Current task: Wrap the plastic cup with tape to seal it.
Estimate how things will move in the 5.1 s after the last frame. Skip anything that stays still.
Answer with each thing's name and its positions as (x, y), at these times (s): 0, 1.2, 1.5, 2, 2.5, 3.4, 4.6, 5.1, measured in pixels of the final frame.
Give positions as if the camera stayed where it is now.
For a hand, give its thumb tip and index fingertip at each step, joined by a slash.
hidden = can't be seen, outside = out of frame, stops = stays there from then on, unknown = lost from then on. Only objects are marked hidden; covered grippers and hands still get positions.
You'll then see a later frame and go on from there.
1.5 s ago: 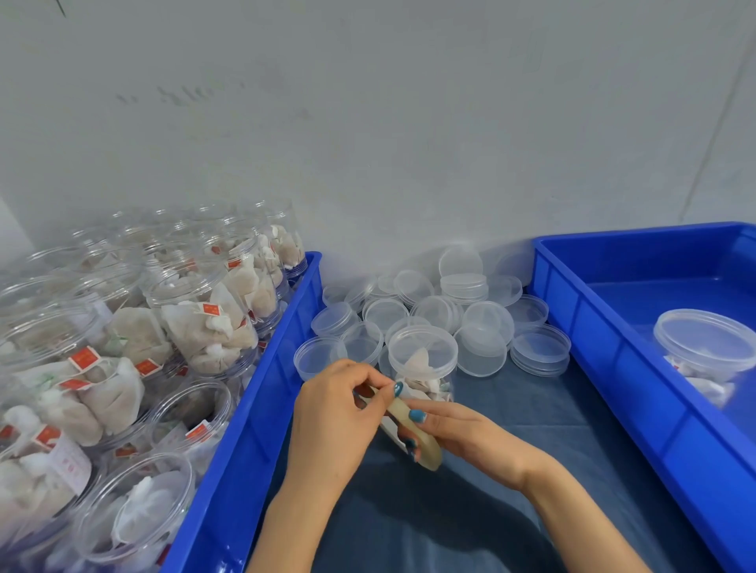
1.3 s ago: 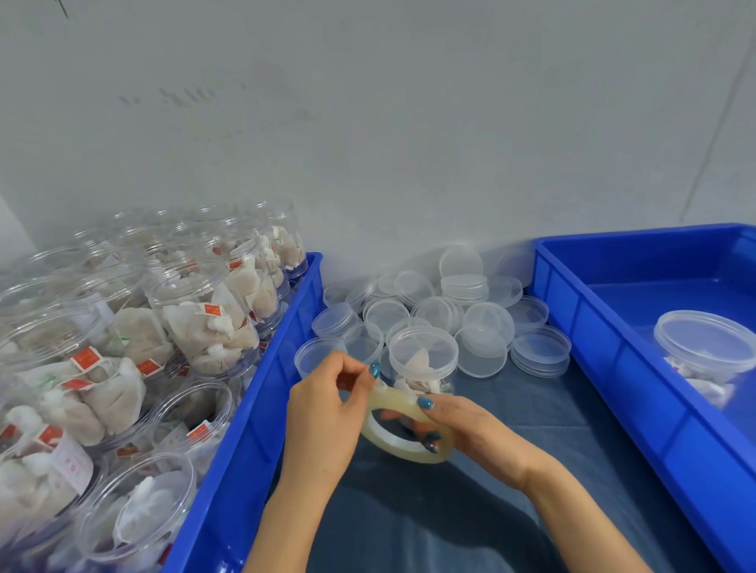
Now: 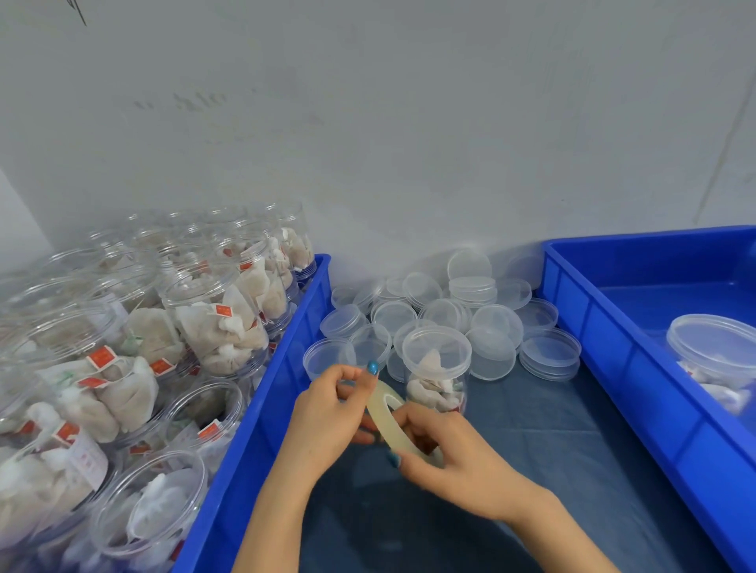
roll of clear yellowish tape: (396, 425) (526, 368) (529, 365) (529, 366) (505, 361) (495, 371) (488, 360) (497, 367)
left hand: (370, 375)/(370, 379) (400, 377)/(401, 384) (401, 372)/(404, 377) (406, 370)/(405, 386) (413, 385)/(411, 387) (413, 395)/(416, 394) (395, 371)/(396, 356) (474, 391)/(408, 331)
right hand: (393, 448)/(389, 443) (505, 367)/(521, 373) (506, 368)/(522, 375) (506, 374)/(524, 379) (503, 374)/(498, 394) (508, 386)/(482, 389) (498, 372)/(489, 394) (494, 382)/(497, 398)

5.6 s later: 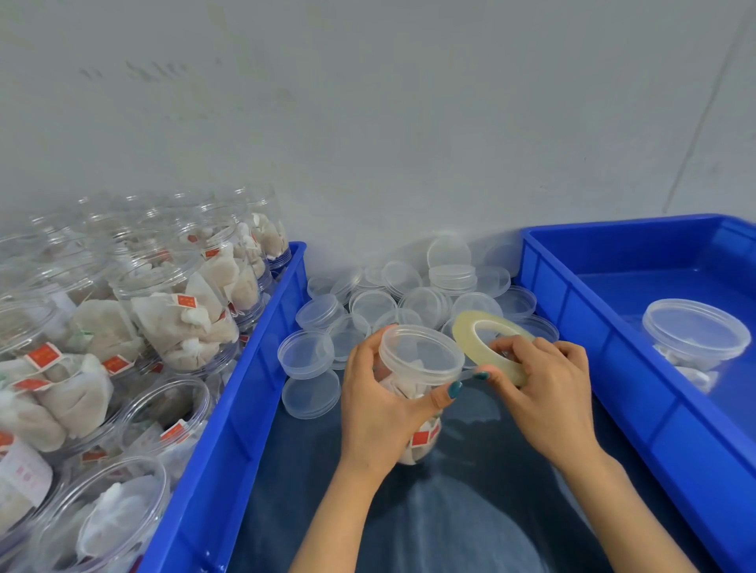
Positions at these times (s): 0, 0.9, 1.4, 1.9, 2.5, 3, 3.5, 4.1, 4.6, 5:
roll of clear yellowish tape: (493, 345) (485, 399) (495, 384) (481, 396) (478, 359) (470, 368) (463, 377) (461, 363) (476, 365) (464, 362)
lidded clear plastic cup of tea bags: (417, 393) (420, 427) (439, 387) (402, 406) (414, 420) (416, 416) (405, 412) (414, 429) (410, 404) (407, 407)
left hand: (459, 393)/(399, 329) (425, 383)/(433, 362) (489, 412)/(421, 327) (429, 402)/(401, 353) (427, 398)/(413, 360) (415, 383)/(397, 345) (440, 397)/(393, 343) (436, 411)/(415, 357) (463, 422)/(417, 331) (449, 405)/(422, 340)
right hand: (485, 355)/(489, 352) (453, 413)/(424, 360) (466, 380)/(447, 345) (488, 365)/(456, 361) (481, 358)/(461, 334) (464, 370)/(444, 347) (451, 388)/(438, 347) (464, 382)/(446, 374) (452, 394)/(459, 403) (440, 393)/(449, 411)

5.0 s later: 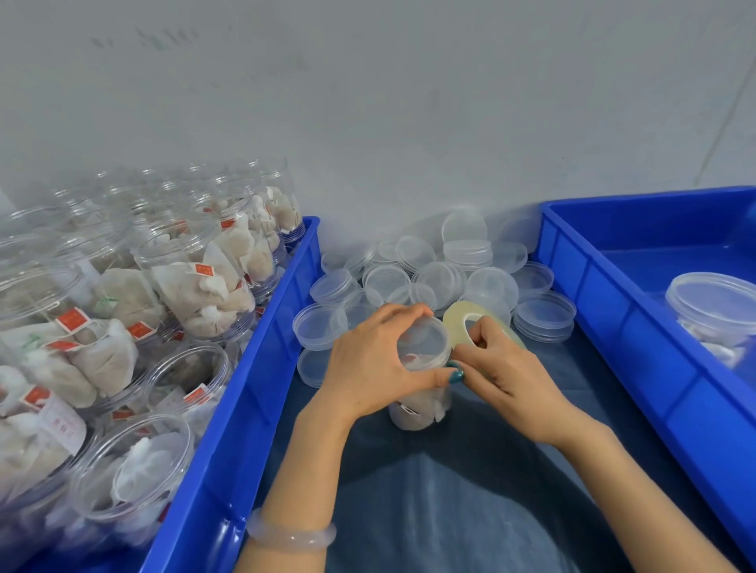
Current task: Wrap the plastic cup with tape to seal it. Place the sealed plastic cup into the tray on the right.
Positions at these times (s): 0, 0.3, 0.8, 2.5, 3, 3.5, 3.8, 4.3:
roll of clear yellowish tape: (478, 331) (461, 332) (484, 314) (471, 379) stops
lidded clear plastic cup of tea bags: (421, 373) (414, 375) (418, 385) hidden hidden hidden hidden outside
clear plastic cup of tea bags: (195, 279) (195, 279) (195, 279) (195, 279) (195, 279) (186, 270) (195, 260) (371, 344)
left hand: (462, 374)/(436, 312) (441, 375)/(435, 314) (441, 393)/(444, 324) unknown
right hand: (453, 362)/(462, 380) (451, 367)/(462, 383) (472, 343)/(492, 359) unknown

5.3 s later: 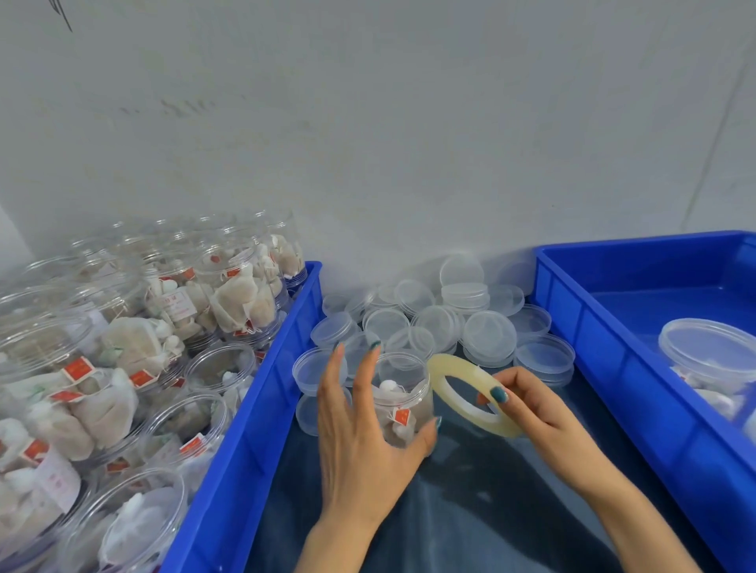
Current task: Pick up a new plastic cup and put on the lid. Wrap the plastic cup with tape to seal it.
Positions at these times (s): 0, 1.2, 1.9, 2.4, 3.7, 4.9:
roll of clear yellowish tape: (475, 395) (479, 381) (498, 366) (502, 367) (477, 359) (464, 356)
left hand: (437, 420)/(383, 346) (461, 384)/(450, 374) (418, 412)/(426, 414) (375, 426)/(373, 429) (351, 398)/(345, 396) (427, 417)/(379, 354)
right hand: (493, 395)/(477, 397) (478, 405)/(481, 396) (471, 393)/(500, 404) (462, 389)/(486, 395) (439, 369)/(476, 385) (442, 367)/(474, 388)

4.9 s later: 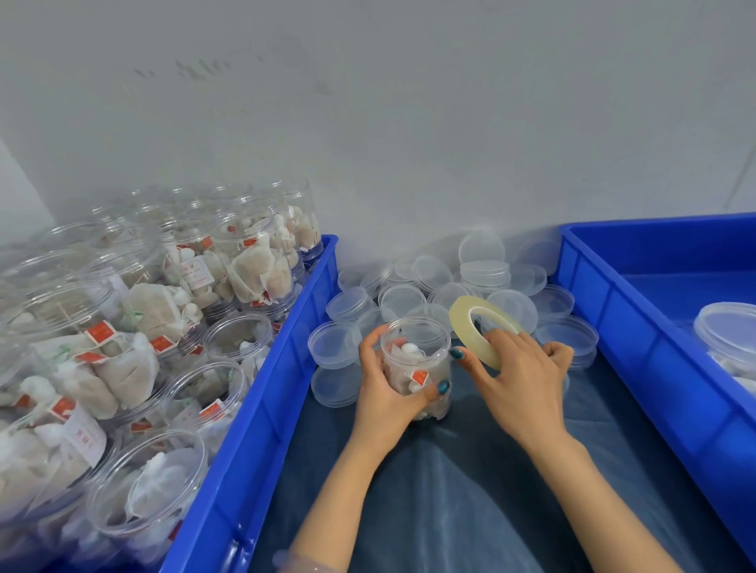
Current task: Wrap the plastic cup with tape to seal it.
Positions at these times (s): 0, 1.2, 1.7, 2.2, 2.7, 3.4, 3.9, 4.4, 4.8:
roll of clear yellowish tape: (489, 332) (495, 359) (503, 421) (519, 429) stops
clear plastic cup of tea bags: (417, 367) (379, 370) (405, 405) (420, 416) (411, 414) (419, 410) (440, 406) (452, 439) (458, 455)
translucent round plastic lid: (334, 343) (334, 343) (334, 343) (334, 342) (346, 340) (405, 371) (415, 360) (427, 363) (425, 374)
left hand: (444, 393)/(397, 329) (419, 380)/(356, 325) (443, 448)/(381, 357) (358, 369)/(335, 337) (353, 343)/(343, 342) (403, 335)/(423, 338) (443, 356)/(446, 329) (455, 356)/(474, 343) (451, 363)/(468, 351)
right hand: (462, 344)/(493, 366) (496, 348)/(508, 387) (474, 449)/(518, 455) (441, 459)/(455, 383) (403, 462)/(411, 374) (400, 449)/(421, 365) (408, 441)/(430, 349) (437, 416)/(425, 405) (439, 413)/(418, 419)

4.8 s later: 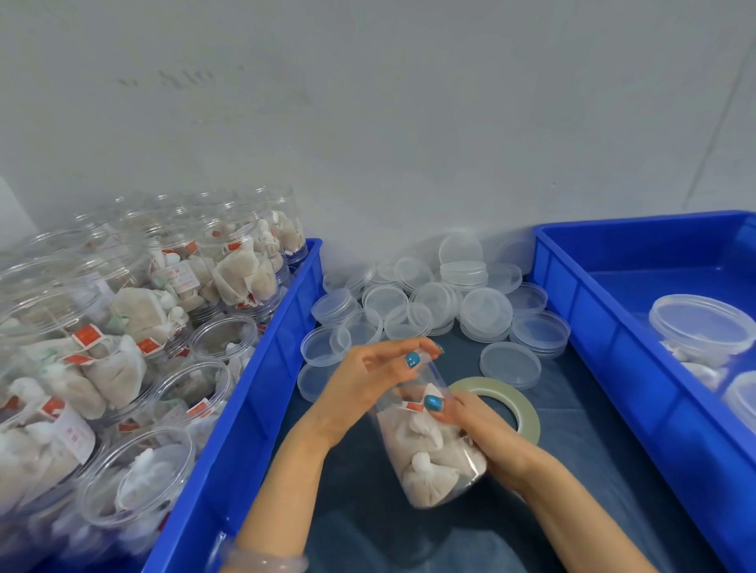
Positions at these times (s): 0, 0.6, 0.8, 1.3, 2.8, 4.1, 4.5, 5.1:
roll of clear yellowish tape: (491, 417) (482, 420) (483, 400) (479, 416) (504, 384) (474, 332) (466, 335) (473, 340)
clear plastic cup of tea bags: (425, 435) (386, 387) (379, 383) (379, 383) (379, 383) (379, 383) (379, 383) (394, 389)
translucent round plastic lid: (399, 365) (380, 346) (377, 354) (377, 354) (377, 354) (377, 354) (377, 354) (393, 358)
left hand: (423, 355)/(440, 343) (429, 359)/(416, 328) (419, 368)/(415, 346) (450, 401)/(444, 385) (401, 409)/(404, 414) (351, 362)/(340, 342) (357, 366)/(363, 344) (432, 390)/(371, 340)
right hand: (414, 401)/(396, 409) (473, 469)/(479, 440) (481, 421)/(489, 419) (501, 411)/(508, 422) (501, 393)/(513, 398) (438, 346)/(465, 333) (450, 347)/(463, 333) (461, 346)/(475, 349)

